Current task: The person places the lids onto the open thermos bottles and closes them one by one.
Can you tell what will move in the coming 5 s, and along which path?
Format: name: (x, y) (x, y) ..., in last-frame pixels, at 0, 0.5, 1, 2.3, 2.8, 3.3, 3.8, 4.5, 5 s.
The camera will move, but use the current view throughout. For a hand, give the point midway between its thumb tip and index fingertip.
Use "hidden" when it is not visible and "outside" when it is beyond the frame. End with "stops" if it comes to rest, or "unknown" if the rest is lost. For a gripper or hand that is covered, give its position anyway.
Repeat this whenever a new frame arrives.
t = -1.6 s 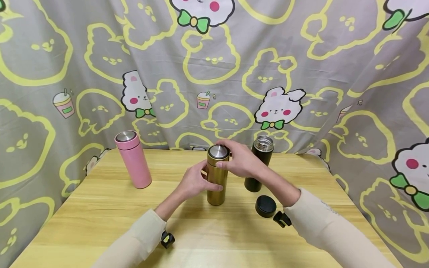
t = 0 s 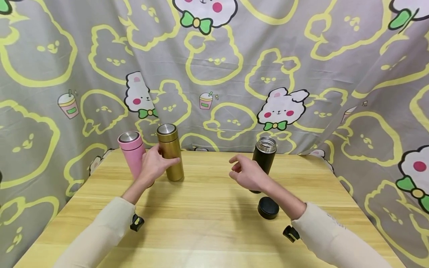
left hand: (172, 155) (171, 156) (170, 155) (188, 178) (206, 176) (219, 173) (221, 169) (234, 162) (258, 156)
right hand: (230, 168) (234, 176) (234, 178) (244, 190) (258, 197) (262, 205) (264, 210) (264, 206) (266, 205)

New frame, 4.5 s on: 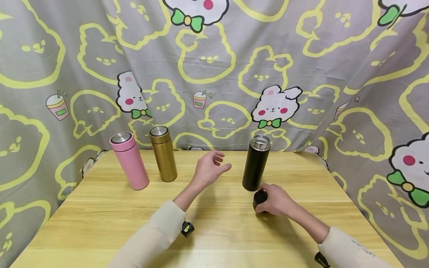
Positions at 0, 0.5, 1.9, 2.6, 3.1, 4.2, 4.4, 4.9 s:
black thermos bottle: (255, 163) (255, 163) (256, 164) (232, 168) (222, 174) stops
black thermos lid: (262, 201) (263, 200) (262, 201) (259, 199) (258, 198) (256, 189) (255, 179) (250, 152)
left hand: (228, 161) (252, 154) (259, 159) (235, 163) (225, 170) stops
right hand: (259, 204) (261, 203) (259, 203) (257, 201) (255, 200) (253, 190) (254, 179) (249, 151)

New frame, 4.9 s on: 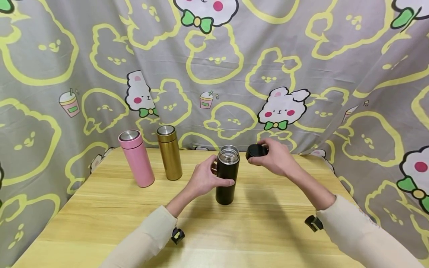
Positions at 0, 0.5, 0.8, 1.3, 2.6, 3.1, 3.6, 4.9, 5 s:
black thermos lid: (257, 153) (246, 139) (236, 141) (229, 146) (228, 150) stops
right hand: (255, 152) (244, 138) (233, 140) (226, 145) (224, 150) (225, 146) (231, 149) (231, 143) (230, 144)

